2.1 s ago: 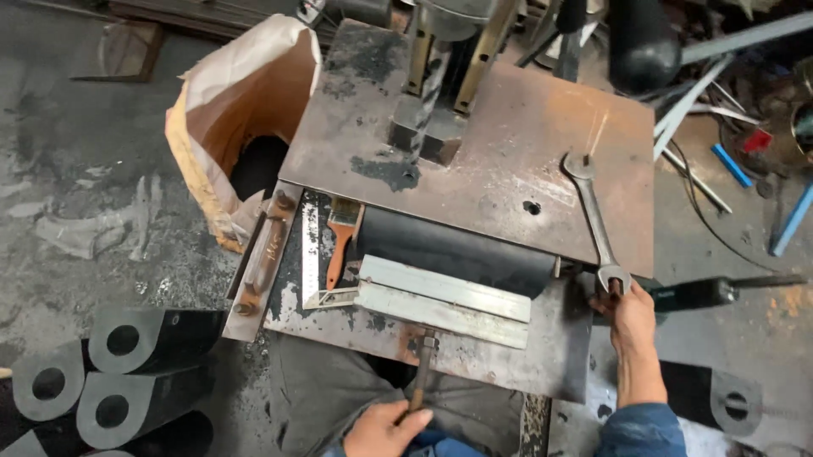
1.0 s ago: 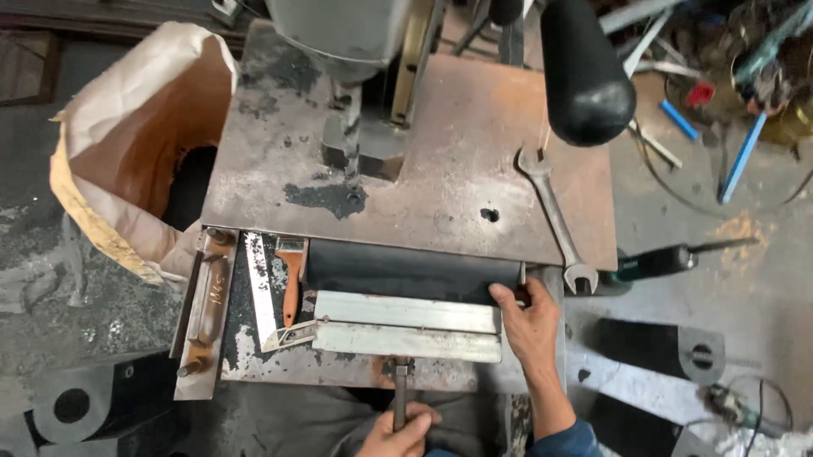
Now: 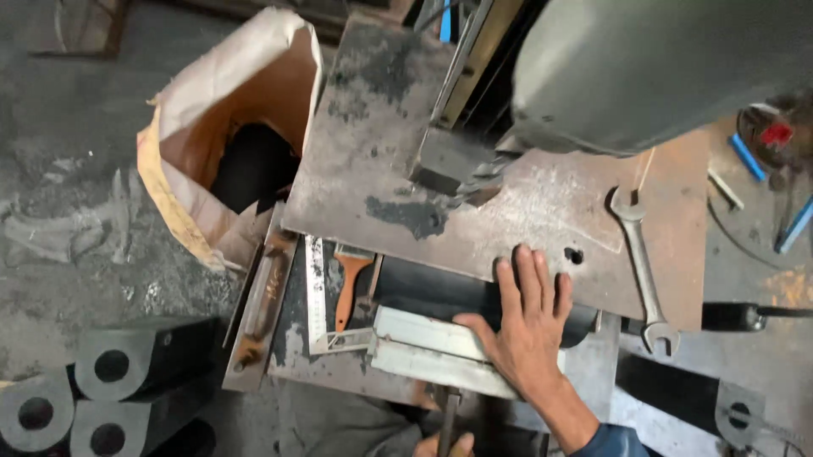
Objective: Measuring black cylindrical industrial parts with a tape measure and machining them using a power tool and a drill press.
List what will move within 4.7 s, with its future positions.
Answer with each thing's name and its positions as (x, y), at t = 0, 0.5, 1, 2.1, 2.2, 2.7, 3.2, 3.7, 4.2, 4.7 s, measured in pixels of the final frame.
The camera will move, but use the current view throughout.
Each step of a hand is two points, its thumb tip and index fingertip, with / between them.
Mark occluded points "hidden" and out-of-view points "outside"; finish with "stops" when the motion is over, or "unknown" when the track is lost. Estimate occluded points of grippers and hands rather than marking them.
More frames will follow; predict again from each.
steel open-ended wrench: (643, 270) (643, 270) (656, 284) outside outside outside outside outside outside outside
long steel clamping bolt: (438, 412) (440, 406) (435, 399) hidden hidden (439, 429) (442, 410) (449, 435) stops
right hand: (460, 319)/(506, 265) (471, 319)/(510, 265) (635, 354)/(676, 329) outside outside outside outside outside outside outside

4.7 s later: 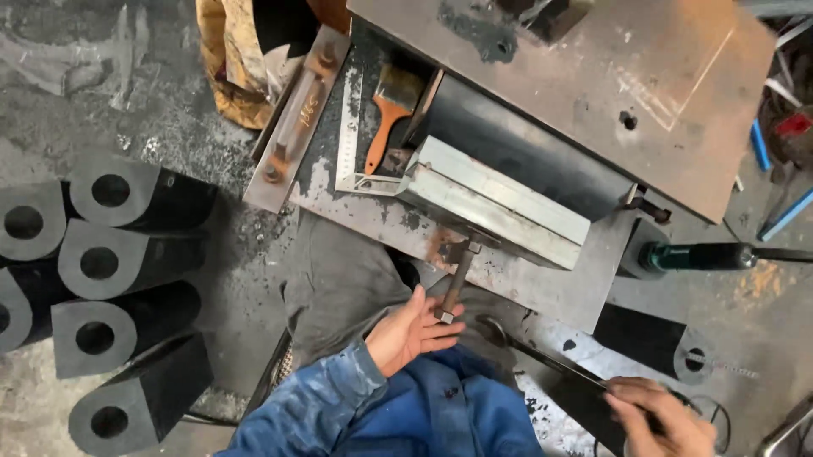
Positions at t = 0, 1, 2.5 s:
steel open-ended wrench: (565, 369) (492, 339) (697, 350)
left hand: (417, 286)/(454, 297) (404, 284)/(451, 297) (450, 290)/(478, 303)
right hand: (616, 390)/(618, 385) (543, 406)/(520, 365) (695, 399)/(693, 394)

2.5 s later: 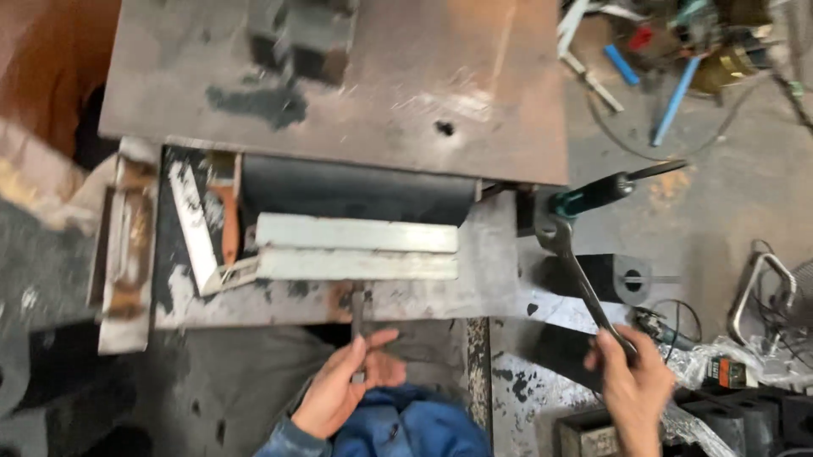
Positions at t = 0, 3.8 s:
left hand: (351, 338)/(389, 334) (358, 355)/(377, 371)

